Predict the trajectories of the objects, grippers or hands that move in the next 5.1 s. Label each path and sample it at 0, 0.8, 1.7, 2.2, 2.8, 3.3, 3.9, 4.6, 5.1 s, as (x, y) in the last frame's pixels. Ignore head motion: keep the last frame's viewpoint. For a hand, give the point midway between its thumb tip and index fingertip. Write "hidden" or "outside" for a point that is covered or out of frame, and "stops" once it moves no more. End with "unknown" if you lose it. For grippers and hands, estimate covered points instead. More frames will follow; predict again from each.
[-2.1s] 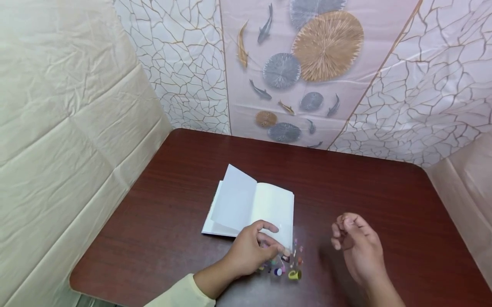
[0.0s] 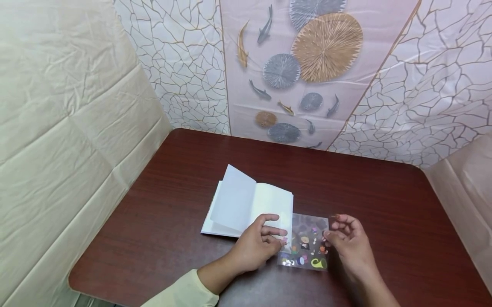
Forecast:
clear sheet of colorful stickers: (304, 243) (317, 243) stops
small reddish-brown sticker: hidden hidden hidden (333, 221) (304, 202) (278, 193) (263, 187) (256, 186) (254, 186)
left hand: (285, 229) (287, 237) (263, 221) (260, 223) (261, 224) stops
right hand: (333, 226) (343, 224) (342, 224) (337, 217) (311, 201) (286, 191) (271, 185) (263, 183) (261, 185)

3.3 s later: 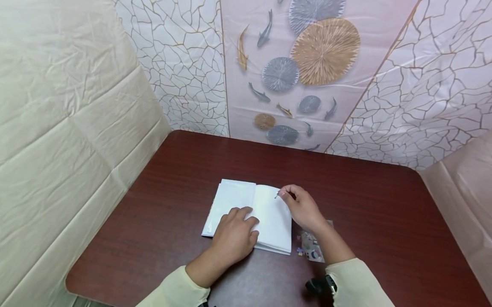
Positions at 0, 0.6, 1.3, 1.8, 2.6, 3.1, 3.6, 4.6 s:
small reddish-brown sticker: (278, 194) (262, 189) (255, 187) stops
right hand: (285, 193) (270, 186) (262, 185) (260, 186) (260, 188) (264, 181) (267, 179) (282, 180)

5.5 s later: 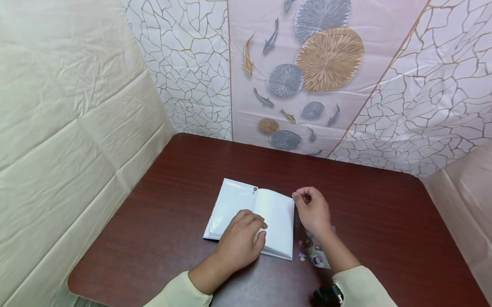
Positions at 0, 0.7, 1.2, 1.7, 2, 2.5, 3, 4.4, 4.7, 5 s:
clear sheet of colorful stickers: (314, 248) (314, 248) (314, 248) (311, 245) (312, 243) (312, 239) (311, 243) (299, 248) (299, 253) (299, 257)
left hand: (269, 228) (276, 234) (281, 242) (282, 244) (282, 243) (285, 244) (290, 239) (294, 246) stops
right hand: (300, 193) (304, 213) (313, 224) (317, 230) (316, 233) (317, 234) (316, 234) (298, 243) (298, 245) (297, 247)

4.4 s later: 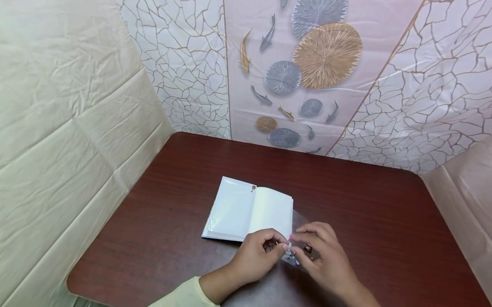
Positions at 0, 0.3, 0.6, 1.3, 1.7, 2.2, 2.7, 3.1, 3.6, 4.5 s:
clear sheet of colorful stickers: (296, 247) (296, 252) (296, 256) (295, 256) (295, 256) (293, 257) (293, 261) stops
left hand: (292, 245) (294, 246) (295, 247) (298, 252) (296, 251) (296, 251) (297, 254) (296, 255) (296, 251) (294, 248)
right hand: (296, 242) (296, 244) (295, 246) (298, 250) (299, 250) (296, 250) (298, 254) (300, 253) stops

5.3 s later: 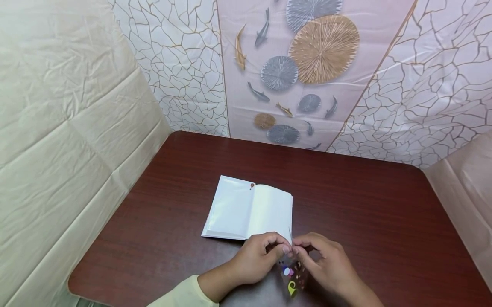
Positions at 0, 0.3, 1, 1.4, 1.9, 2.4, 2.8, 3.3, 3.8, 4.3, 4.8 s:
clear sheet of colorful stickers: (291, 267) (291, 269) (290, 270) (291, 272) (291, 271) (295, 263) (298, 246) (297, 259) (292, 266) (294, 277) (291, 279)
left hand: (295, 247) (295, 248) (295, 248) (297, 250) (295, 247) (288, 238) stops
right hand: (297, 245) (294, 249) (304, 249) (307, 248) (306, 248) (300, 244) (296, 245) (295, 247) (295, 249) (297, 254) (298, 253)

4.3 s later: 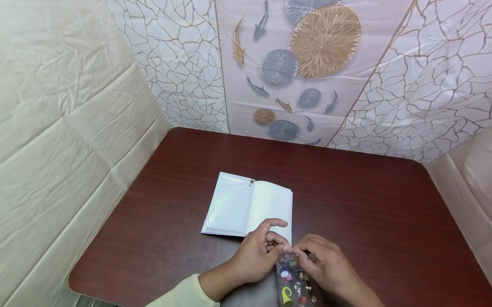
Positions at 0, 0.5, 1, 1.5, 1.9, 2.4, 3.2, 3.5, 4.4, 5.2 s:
clear sheet of colorful stickers: (294, 275) (292, 276) (289, 275) (292, 277) (292, 267) (283, 247) (280, 244) stops
left hand: (292, 235) (292, 235) (293, 235) (290, 232) (295, 261) (287, 240) (289, 242) (289, 241) (288, 244) (285, 237)
right hand: (297, 251) (298, 251) (297, 254) (298, 248) (301, 238) (302, 241) (291, 253) (292, 250) (299, 246) (301, 246)

